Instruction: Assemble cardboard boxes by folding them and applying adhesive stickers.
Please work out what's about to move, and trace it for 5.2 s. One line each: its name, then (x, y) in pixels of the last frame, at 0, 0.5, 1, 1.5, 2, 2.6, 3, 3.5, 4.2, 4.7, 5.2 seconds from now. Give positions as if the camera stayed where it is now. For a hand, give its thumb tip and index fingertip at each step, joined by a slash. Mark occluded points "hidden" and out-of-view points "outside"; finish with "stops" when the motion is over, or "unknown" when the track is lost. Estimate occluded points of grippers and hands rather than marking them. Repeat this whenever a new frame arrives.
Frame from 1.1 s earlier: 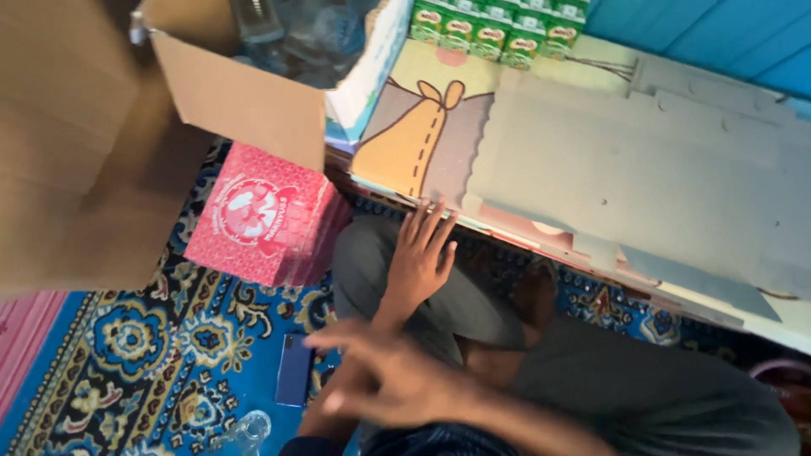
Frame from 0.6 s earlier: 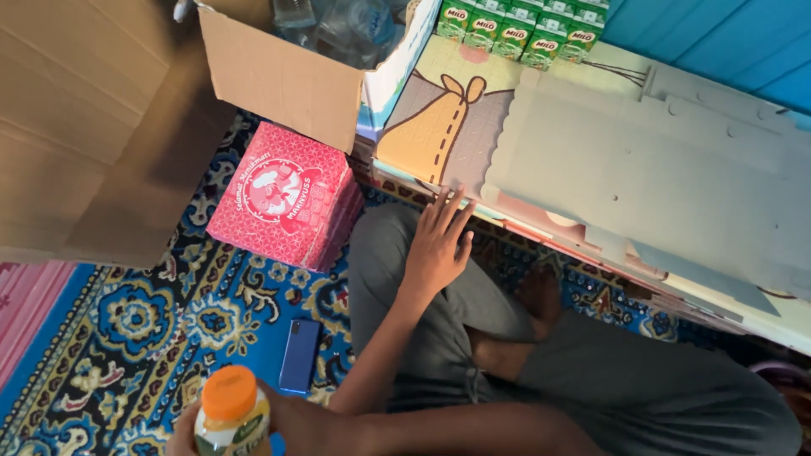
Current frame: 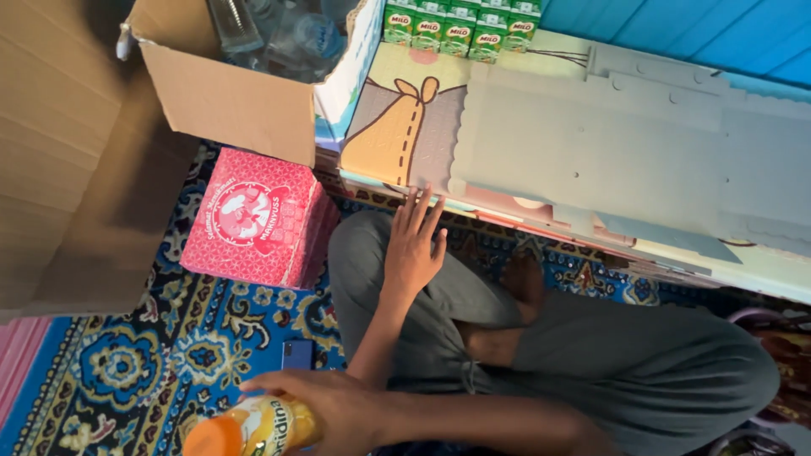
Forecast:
orange-capped juice bottle: (253, 428) (380, 342) (473, 306) (419, 281) hidden hidden hidden hidden hidden hidden hidden
left hand: (446, 230)/(445, 197) (447, 234)/(450, 202) (424, 267)/(434, 247) (408, 317)/(411, 280) outside (410, 264)/(423, 262) (473, 201)/(475, 187) (461, 192)/(463, 174) (462, 194)/(463, 174) (462, 192)/(466, 175) (482, 183)/(487, 168)
right hand: outside/(246, 388) (378, 372)/(370, 316) (447, 322)/(458, 313) (438, 329)/(429, 261) (471, 306)/(461, 276) (508, 265)/(502, 247) (529, 205)/(530, 187) (475, 196)/(478, 186) (484, 188)/(483, 184) (534, 207)/(537, 201) (539, 204)/(542, 200)

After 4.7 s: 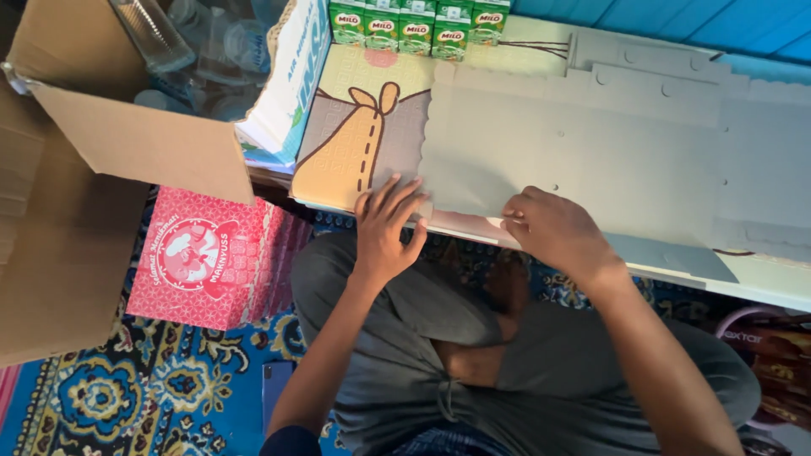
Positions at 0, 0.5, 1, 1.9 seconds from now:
left hand: (426, 218)/(430, 198) (447, 207)/(452, 191) (444, 201)/(452, 199) (450, 208)/(451, 200)

